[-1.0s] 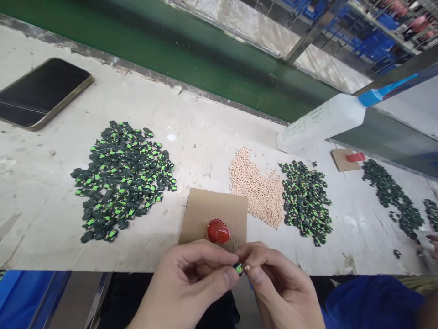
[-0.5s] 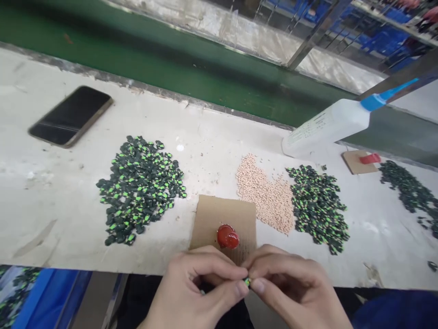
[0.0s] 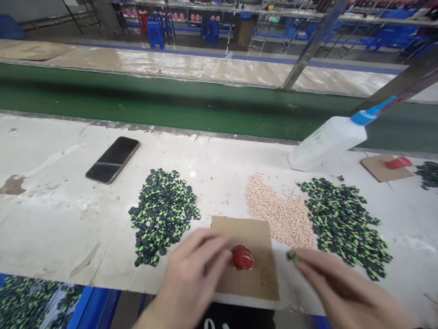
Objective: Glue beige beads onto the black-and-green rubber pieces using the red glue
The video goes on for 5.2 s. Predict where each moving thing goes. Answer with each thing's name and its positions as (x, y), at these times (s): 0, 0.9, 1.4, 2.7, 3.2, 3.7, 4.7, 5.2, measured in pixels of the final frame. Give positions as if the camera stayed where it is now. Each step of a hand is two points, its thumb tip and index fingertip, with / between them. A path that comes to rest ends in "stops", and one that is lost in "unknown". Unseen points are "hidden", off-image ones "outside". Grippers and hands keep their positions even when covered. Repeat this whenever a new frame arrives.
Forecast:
black-and-green rubber piece: hidden hidden hidden hidden (228, 274) (226, 267) (260, 294) (265, 285)
beige bead: hidden hidden (301, 272) hidden (256, 268) (262, 271) hidden hidden
left hand: (223, 249)/(229, 241) (173, 231)/(197, 228) (268, 272)/(289, 274) (278, 299)/(266, 304) (237, 283)/(237, 272) (230, 271)/(230, 263) (261, 295)/(264, 302) unknown
right hand: (299, 262)/(293, 260) (289, 215)/(279, 216) (302, 266)/(305, 274) (263, 293)/(263, 304) (264, 271)/(257, 276) (266, 270)/(263, 277) (259, 293)/(261, 305) (258, 296)/(266, 276)

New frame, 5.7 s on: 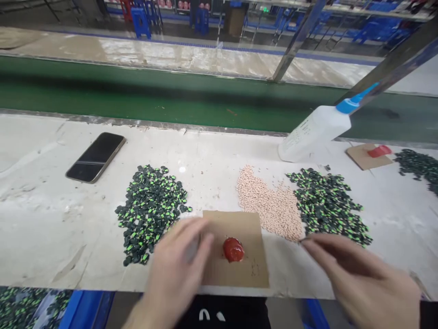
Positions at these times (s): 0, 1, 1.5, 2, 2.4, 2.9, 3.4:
beige bead: hidden hidden hidden (302, 235) (283, 261) (260, 292) (247, 261)
right hand: (298, 238)/(303, 244) (269, 205)/(268, 198) (282, 202)/(280, 195) (306, 235)/(300, 226) (285, 266)/(291, 262) (260, 287)/(261, 298) (253, 261)/(246, 267)

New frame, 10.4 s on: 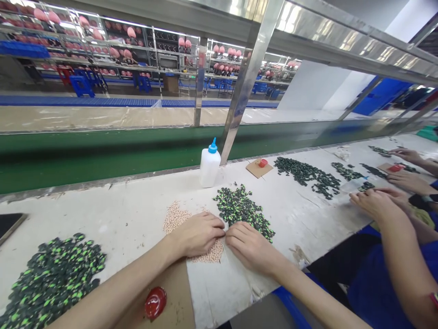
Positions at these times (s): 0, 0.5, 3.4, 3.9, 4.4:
left hand: (224, 248)/(230, 236) (228, 221)/(232, 211) unknown
right hand: (224, 246)/(221, 242) (230, 229)/(225, 219) unknown

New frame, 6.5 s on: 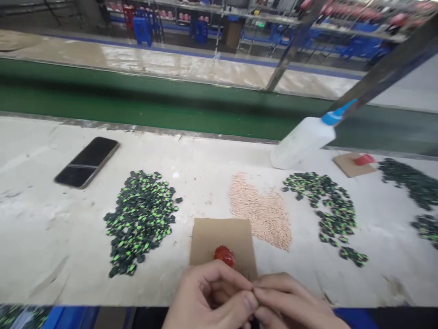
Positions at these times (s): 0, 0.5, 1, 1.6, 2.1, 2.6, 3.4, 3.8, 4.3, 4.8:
black-and-green rubber piece: (179, 200) hidden hidden (182, 211) (199, 238) (247, 277) hidden hidden (210, 275) (219, 278)
beige bead: hidden hidden hidden hidden hidden (267, 279) (246, 295) (241, 282) (236, 270) (246, 279)

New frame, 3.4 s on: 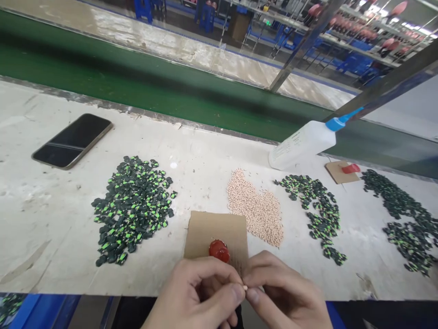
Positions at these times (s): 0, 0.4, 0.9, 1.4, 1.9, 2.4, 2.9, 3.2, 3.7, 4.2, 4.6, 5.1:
black-and-green rubber piece: hidden hidden (220, 275) (232, 281) (250, 297) (247, 303) (269, 256) (293, 224) hidden hidden hidden hidden
beige bead: (245, 288) (238, 275) (231, 263) (242, 272) (246, 282) (242, 289) hidden hidden hidden hidden hidden hidden
right hand: (243, 285)/(241, 291) (236, 293)/(232, 304) (236, 266)/(230, 272) (241, 269)/(240, 278) (248, 282)/(246, 283) (236, 286)/(239, 293) (276, 245)/(274, 245) (306, 226)/(300, 226) (267, 212)/(256, 211) (283, 227)/(275, 227) (263, 269)/(265, 253) unknown

